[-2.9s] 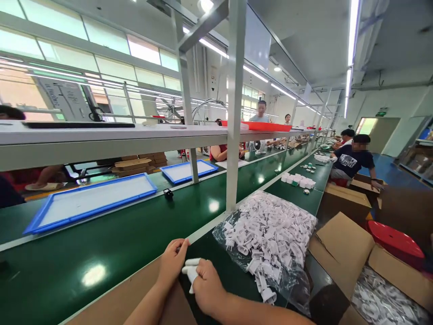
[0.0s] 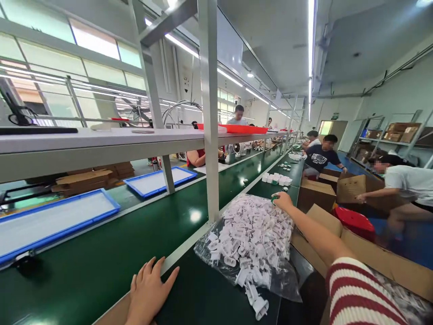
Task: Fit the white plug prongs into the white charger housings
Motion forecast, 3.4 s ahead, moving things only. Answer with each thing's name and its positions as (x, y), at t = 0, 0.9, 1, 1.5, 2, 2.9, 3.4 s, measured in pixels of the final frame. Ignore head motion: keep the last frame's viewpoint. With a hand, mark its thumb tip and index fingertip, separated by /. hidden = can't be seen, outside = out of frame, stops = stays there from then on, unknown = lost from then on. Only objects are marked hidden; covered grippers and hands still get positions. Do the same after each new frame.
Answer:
right hand: (271, 199)/(272, 197) (276, 201)/(274, 198) (283, 208)/(277, 205) outside/(240, 309) outside/(214, 301) (238, 247)/(241, 234) (234, 257)/(238, 241)

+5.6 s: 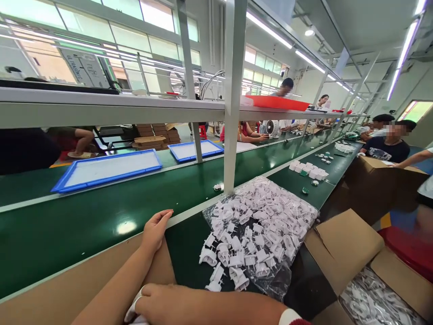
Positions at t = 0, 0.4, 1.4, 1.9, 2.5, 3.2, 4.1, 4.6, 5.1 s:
green circuit board with white cap: (218, 188) (218, 188) (192, 189) (76, 217) outside (44, 231) (99, 214) (97, 219) (88, 219)
left hand: (173, 211)/(173, 211) (173, 210)/(172, 211) (201, 195)/(197, 188) (148, 201)/(145, 197) (102, 221)/(105, 203) (86, 225)/(87, 213) (130, 216)/(126, 190) (127, 223)/(109, 195) (116, 218)/(98, 190)
right hand: outside/(135, 321) outside/(135, 321) outside/(132, 323) outside outside outside outside outside outside

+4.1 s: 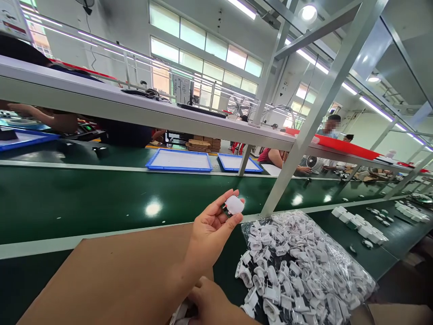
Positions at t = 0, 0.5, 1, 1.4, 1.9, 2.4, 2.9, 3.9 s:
green circuit board with white cap: (234, 205) (229, 207) (222, 205) (223, 201) (216, 195) (216, 193) (223, 200) (227, 205)
left hand: (242, 213)/(235, 191) (236, 216)/(233, 192) (231, 210)/(227, 187) (234, 210)/(226, 183) (229, 204)/(218, 179) (227, 205)/(219, 179) (217, 215)/(228, 188) (227, 205)/(232, 189)
right hand: outside/(172, 302) outside/(178, 306) outside/(179, 306) outside/(185, 311) outside/(176, 308) outside/(177, 309) outside/(171, 301) outside/(175, 301)

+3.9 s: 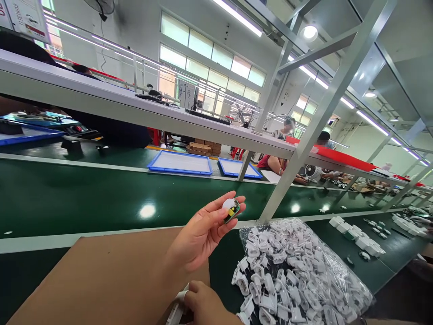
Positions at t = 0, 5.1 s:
right hand: outside/(169, 306) (175, 307)/(180, 284)

